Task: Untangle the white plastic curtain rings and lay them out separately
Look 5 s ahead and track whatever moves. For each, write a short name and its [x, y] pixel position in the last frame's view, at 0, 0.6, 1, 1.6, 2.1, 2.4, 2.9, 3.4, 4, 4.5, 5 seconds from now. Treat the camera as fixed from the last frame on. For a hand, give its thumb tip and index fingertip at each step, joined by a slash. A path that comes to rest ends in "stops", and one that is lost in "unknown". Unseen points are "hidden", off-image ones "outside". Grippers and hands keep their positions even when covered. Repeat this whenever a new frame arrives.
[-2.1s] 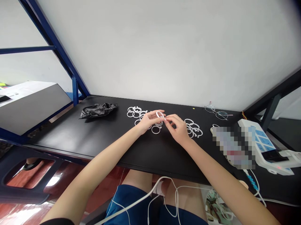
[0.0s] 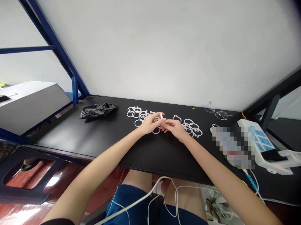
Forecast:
left hand: [165, 120]/[165, 116] [165, 119]/[165, 117] [165, 120]/[164, 118] [165, 119]/[164, 118] [164, 119]/[164, 118] [164, 119]/[164, 117] [165, 120]/[164, 116] [163, 118]/[158, 112] [162, 121]/[159, 122] stops
right hand: [161, 124]/[160, 125] [161, 124]/[160, 126] [161, 124]/[161, 127] [161, 124]/[161, 127] [161, 124]/[160, 126] [161, 124]/[160, 125] [161, 124]/[160, 123] [163, 120]/[163, 116] [168, 122]/[169, 114] [168, 122]/[167, 118] [174, 121]/[168, 117]

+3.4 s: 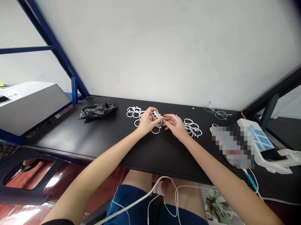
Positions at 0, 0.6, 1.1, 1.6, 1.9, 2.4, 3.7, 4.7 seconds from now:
left hand: [163, 117]/[157, 112] [161, 121]/[159, 122] [160, 123]/[159, 122] [160, 123]/[158, 122] [160, 123]/[158, 122] [162, 123]/[158, 122] [158, 122]/[159, 117] [159, 123]/[158, 122]
right hand: [163, 120]/[163, 116] [168, 122]/[169, 114] [168, 122]/[167, 118] [174, 121]/[168, 117] [173, 121]/[169, 118] [173, 120]/[168, 118] [173, 123]/[167, 119] [169, 119]/[169, 118]

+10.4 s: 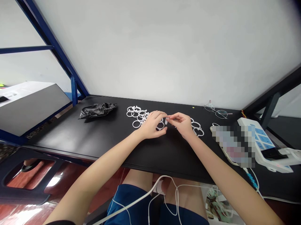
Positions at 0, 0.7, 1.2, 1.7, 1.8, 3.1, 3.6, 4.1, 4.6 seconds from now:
white plastic curtain ring: [166, 121] [164, 122] [163, 121] [162, 120] [162, 120] [161, 122] stops
left hand: [167, 128]/[170, 118] [169, 127]/[167, 120] [167, 124]/[166, 118] [166, 122]/[164, 116] [166, 121]/[164, 116] [164, 122]/[164, 120] [163, 122]/[161, 123] stops
right hand: [167, 120]/[170, 119] [166, 121]/[169, 120] [166, 120]/[168, 119] [165, 121]/[165, 120] [164, 122]/[164, 121] [160, 127]/[161, 133] [159, 128]/[165, 135] stops

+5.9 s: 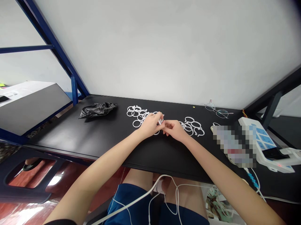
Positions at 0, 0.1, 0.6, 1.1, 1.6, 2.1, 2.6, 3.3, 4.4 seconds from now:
white plastic curtain ring: hidden hidden hidden hidden hidden hidden hidden [178, 122] [174, 115]
right hand: [160, 127]/[162, 130] [161, 127]/[162, 129] [162, 124]/[164, 123] [169, 118]/[168, 117] [172, 120]/[172, 114] [173, 121]/[169, 116] [174, 121]/[171, 116] [179, 123]/[171, 117] [177, 114]/[174, 112]

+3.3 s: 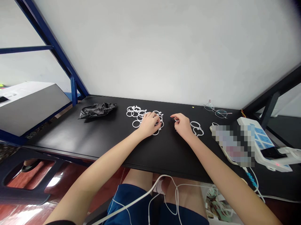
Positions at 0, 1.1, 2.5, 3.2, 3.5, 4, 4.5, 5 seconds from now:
white plastic curtain ring: [177, 122] [173, 116] [169, 118] stops
left hand: [160, 123]/[158, 123] [162, 123]/[159, 123] [166, 122]/[164, 123] [167, 123]/[164, 124] stops
right hand: [178, 123]/[170, 118] [177, 114]/[174, 113] [171, 117]/[168, 114] [170, 116]/[171, 119] [171, 116]/[171, 119] [172, 114]/[171, 117] [172, 112]/[168, 117] [171, 113]/[168, 116]

